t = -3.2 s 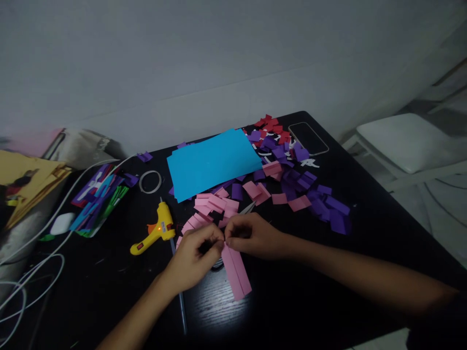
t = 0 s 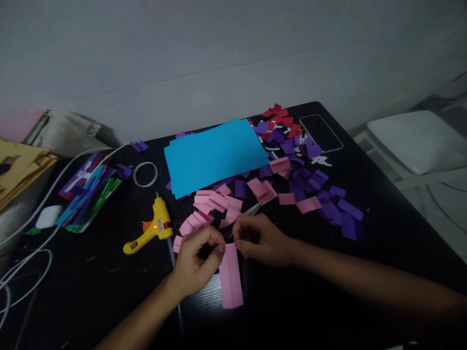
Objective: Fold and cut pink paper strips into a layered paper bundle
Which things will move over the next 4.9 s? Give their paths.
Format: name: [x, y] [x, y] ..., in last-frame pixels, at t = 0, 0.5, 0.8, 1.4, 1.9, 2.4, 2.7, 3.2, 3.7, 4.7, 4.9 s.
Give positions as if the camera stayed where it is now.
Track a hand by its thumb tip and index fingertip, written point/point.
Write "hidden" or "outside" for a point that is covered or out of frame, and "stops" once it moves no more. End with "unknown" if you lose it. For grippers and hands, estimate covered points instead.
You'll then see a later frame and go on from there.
folded pink paper strips: [231, 276] [232, 271] [232, 271] [233, 260] [233, 262] [233, 262] [234, 262] [230, 269] [234, 265] [237, 265] [231, 263]
left hand: [220, 243]/[222, 252] [220, 240]/[222, 250] [221, 240]/[222, 250] [220, 237]/[222, 243] [220, 235]/[224, 240] [221, 234]/[223, 239] [221, 234]/[223, 239] [221, 233]/[223, 240] [217, 232]/[225, 238] [223, 237]/[224, 238] [222, 237]/[223, 237]
right hand: [237, 246]/[238, 246] [234, 244]/[233, 241] [235, 245]/[233, 243] [233, 246]/[229, 236] [235, 245]/[227, 230] [235, 247]/[227, 232] [235, 248]/[226, 232] [231, 249]/[226, 233] [231, 240]/[230, 236] [230, 238]/[235, 233] [233, 241]/[235, 238]

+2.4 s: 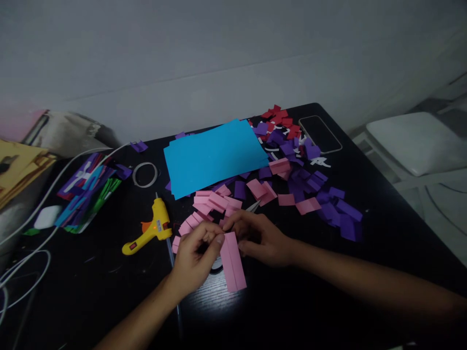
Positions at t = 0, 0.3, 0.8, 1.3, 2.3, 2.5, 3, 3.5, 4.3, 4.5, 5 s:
folded pink paper strips: [233, 262] [233, 262] [229, 270] [233, 266] [236, 266] [230, 264] [220, 261] [227, 264] [227, 252] [227, 257] [231, 257]
left hand: [220, 234]/[223, 240] [220, 234]/[223, 240] [221, 234]/[222, 241] [216, 233]/[225, 239] [223, 238]/[224, 238] [221, 238]/[222, 238] [225, 242]/[220, 236] [220, 237]/[219, 240] [224, 238]/[216, 232] [218, 231]/[216, 231] [215, 233]/[219, 235]
right hand: [234, 248]/[226, 232] [234, 248]/[226, 233] [230, 249]/[226, 233] [230, 241]/[229, 236] [229, 239]/[234, 234] [233, 242]/[234, 239] [230, 243]/[229, 238] [231, 244]/[231, 240] [230, 244]/[219, 237] [231, 241]/[222, 233] [229, 237]/[232, 231]

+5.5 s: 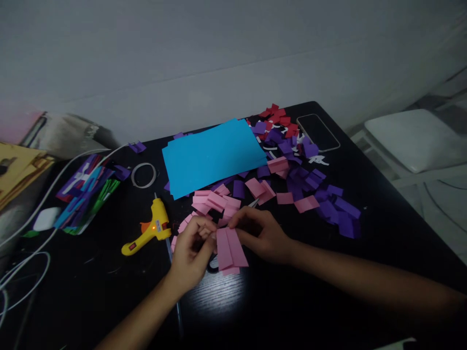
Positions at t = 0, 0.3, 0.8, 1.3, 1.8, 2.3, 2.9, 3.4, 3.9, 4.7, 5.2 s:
folded pink paper strips: [231, 250] [227, 261] [231, 264] [232, 264] [232, 266] [233, 265] [233, 263] [231, 262] [224, 261] [215, 258] [210, 261]
left hand: [215, 232]/[217, 234] [216, 235]/[219, 236] [215, 237]/[220, 238] [215, 236]/[221, 238] [216, 237]/[220, 239] [216, 236]/[220, 238] [217, 237]/[220, 238] [218, 234]/[219, 236] [219, 233]/[219, 234] [222, 240]/[219, 232] [219, 238]/[215, 231]
right hand: [231, 234]/[231, 230] [240, 227]/[235, 219] [249, 209]/[246, 198] [246, 213]/[242, 208] [246, 216]/[241, 211] [249, 206]/[245, 202] [241, 215]/[237, 213] [233, 229]/[229, 226] [234, 238]/[228, 233] [234, 239]/[224, 239] [233, 247]/[221, 244]

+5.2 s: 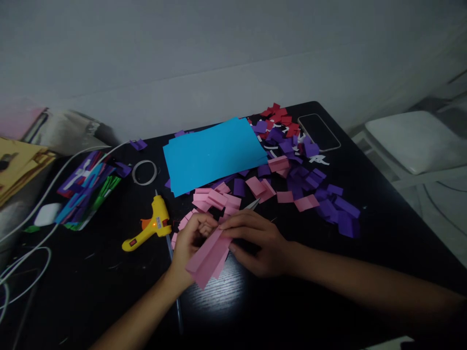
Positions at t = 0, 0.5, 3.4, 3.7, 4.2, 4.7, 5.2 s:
folded pink paper strips: [210, 257] [218, 255] [230, 258] stops
right hand: [232, 243]/[221, 240] [235, 240]/[226, 240] [230, 235]/[225, 226] [230, 236]/[225, 225] [230, 235]/[225, 225] stops

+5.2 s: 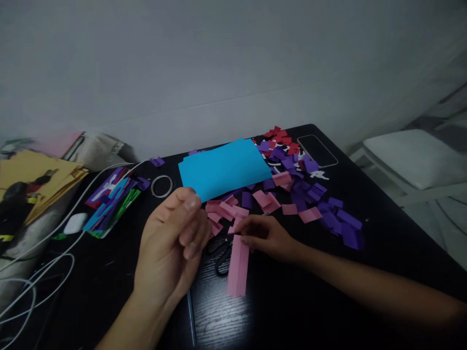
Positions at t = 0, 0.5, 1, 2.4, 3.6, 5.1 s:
folded pink paper strips: [238, 265] [239, 265] [242, 265] [242, 262] [240, 256] [251, 255]
left hand: [197, 192]/[196, 209] [200, 198]/[201, 215] [221, 226]/[218, 241] [231, 238]/[232, 231] [231, 240]/[234, 242] [227, 240]/[231, 224]
right hand: [238, 242]/[235, 234] [239, 241]/[236, 235] [242, 238]/[236, 233] [243, 233]/[241, 229] [243, 237]/[239, 226] [241, 237]/[236, 225]

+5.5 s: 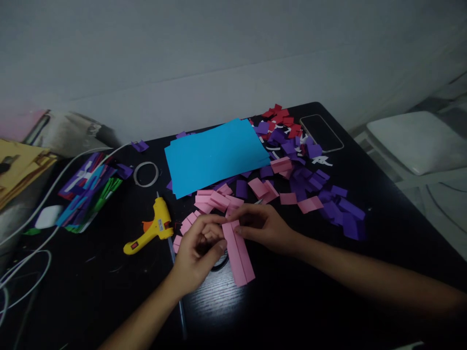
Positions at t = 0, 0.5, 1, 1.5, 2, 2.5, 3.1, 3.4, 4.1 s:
folded pink paper strips: [238, 253] [237, 254] [238, 256] [238, 261] [228, 267] [227, 273] [233, 270] [235, 271] [227, 277]
left hand: [226, 239]/[226, 222] [225, 237]/[226, 224] [224, 235]/[226, 224] [225, 236]/[228, 226] [224, 236]/[225, 236] [225, 238]/[226, 238] [225, 242]/[227, 237] [224, 243]/[227, 245] [224, 243]/[228, 246]
right hand: [233, 232]/[229, 222] [232, 235]/[230, 222] [232, 239]/[230, 224] [232, 236]/[231, 231] [232, 243]/[229, 239] [231, 248]/[230, 241] [233, 243]/[229, 232] [235, 245]/[231, 233] [235, 254]/[230, 247]

